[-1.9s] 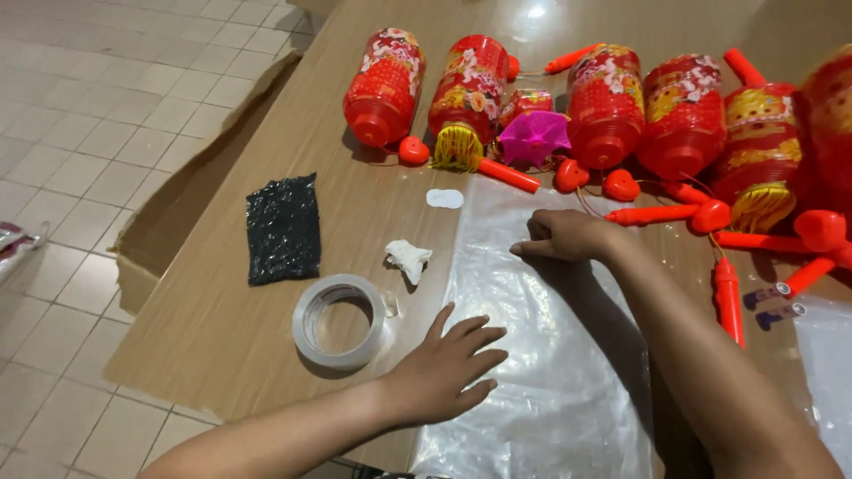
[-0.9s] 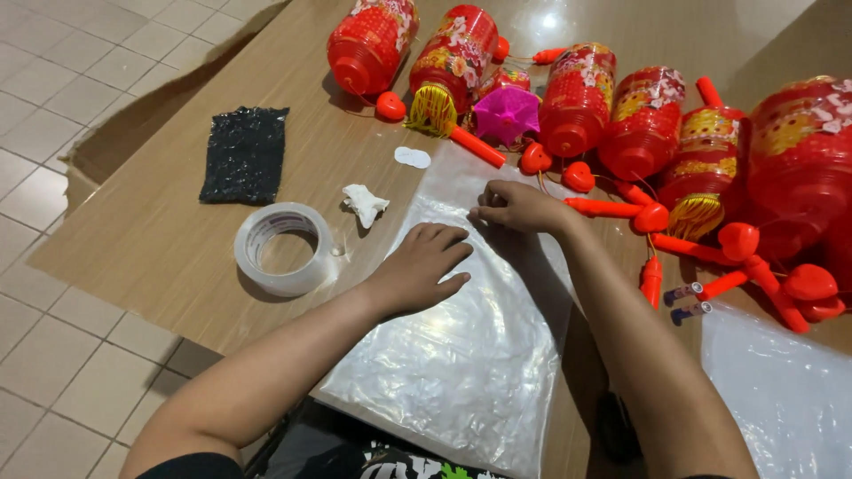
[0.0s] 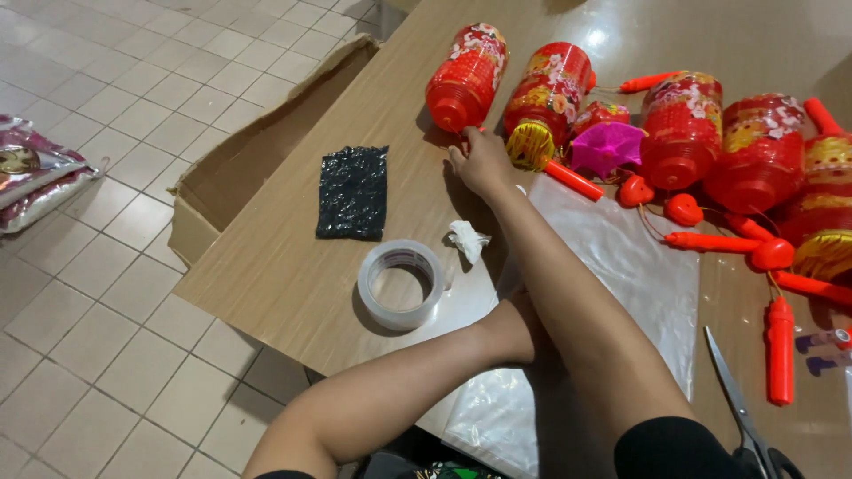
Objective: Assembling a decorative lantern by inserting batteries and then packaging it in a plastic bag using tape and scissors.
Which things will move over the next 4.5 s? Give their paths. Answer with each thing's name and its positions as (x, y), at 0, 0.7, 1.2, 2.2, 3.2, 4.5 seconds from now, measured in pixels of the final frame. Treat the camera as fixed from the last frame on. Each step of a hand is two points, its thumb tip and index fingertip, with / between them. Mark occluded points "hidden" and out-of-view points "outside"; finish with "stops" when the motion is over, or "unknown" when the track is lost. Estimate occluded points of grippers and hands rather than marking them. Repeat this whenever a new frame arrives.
red floral lantern: (467, 77) (448, 76) (549, 114) (661, 278) (680, 279) (680, 279)
red lantern handle tube: (574, 181) (489, 147) (530, 215) (580, 300) (591, 312) (604, 335)
red heart with corded handle cap: hidden (458, 88) (622, 104) (691, 335) (686, 345) (709, 356)
left hand: (566, 316)/(554, 295) (576, 340)/(582, 294) (557, 288)/(523, 251) (599, 327)/(594, 301) (588, 343)/(574, 325) (614, 362)/(605, 361)
right hand: (446, 148)/(460, 131) (480, 41)/(470, 46) (685, 55)/(708, 81) (749, 351)/(731, 364) (607, 294)/(599, 330) (633, 317)/(625, 364)

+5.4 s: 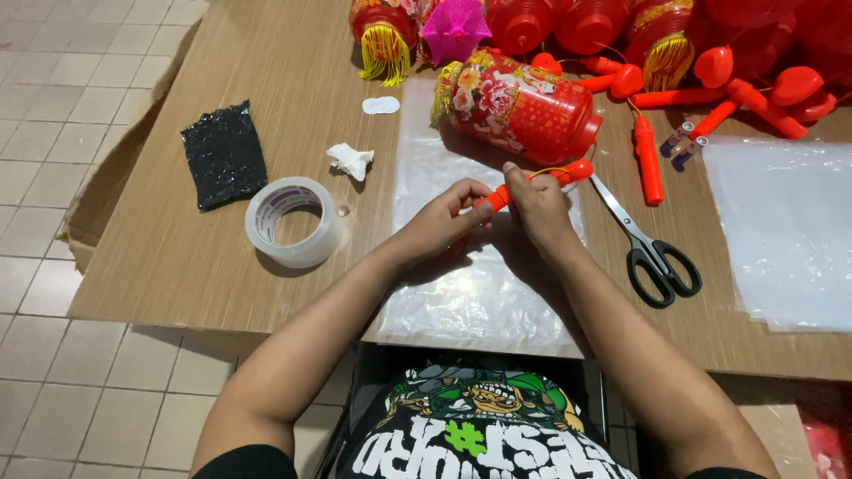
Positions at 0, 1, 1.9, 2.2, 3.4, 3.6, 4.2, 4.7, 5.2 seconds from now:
red lantern handle tube: (494, 201) (482, 209) (457, 228) (474, 213) (428, 208) (430, 209) (439, 215) (458, 212) (456, 222)
red heart with corded handle cap: (575, 170) (572, 172) (568, 178) (566, 175) (546, 178) (546, 178) (546, 178) hidden hidden
blue and silver battery: (676, 138) (676, 138) (676, 138) (676, 138) (676, 138) (676, 138) (682, 115) (488, 158) (467, 182)
blue and silver battery: (688, 153) (688, 153) (688, 153) (688, 153) (688, 153) (688, 153) (695, 131) (518, 168) (495, 185)
left hand: (497, 211)/(499, 202) (500, 232)/(493, 201) (478, 198)/(490, 228) (493, 225)/(485, 201) (445, 166)/(464, 173) (447, 171)/(466, 181) (460, 180)/(480, 184) (480, 208)/(492, 187) (477, 219)/(486, 193)
right hand: (503, 168)/(513, 213) (501, 171)/(508, 212) (489, 174)/(495, 217) (488, 178)/(498, 214) (595, 128)/(613, 154) (689, 114)/(727, 105) (665, 119)/(662, 127) (482, 179)/(482, 165) (463, 200)/(459, 176)

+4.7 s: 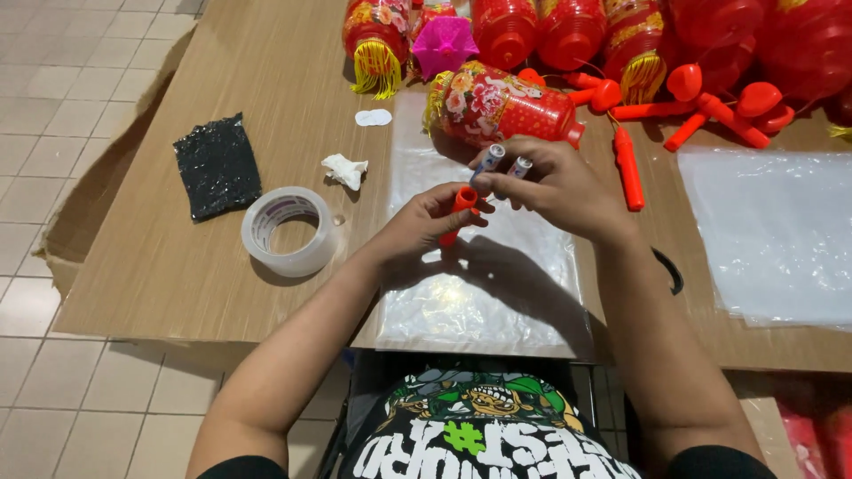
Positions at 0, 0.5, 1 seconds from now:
blue and silver battery: (489, 162) (467, 186) hidden
blue and silver battery: (518, 170) (495, 188) (477, 182)
right hand: (481, 183)/(481, 170) (463, 204)/(458, 181) (451, 171)/(438, 160)

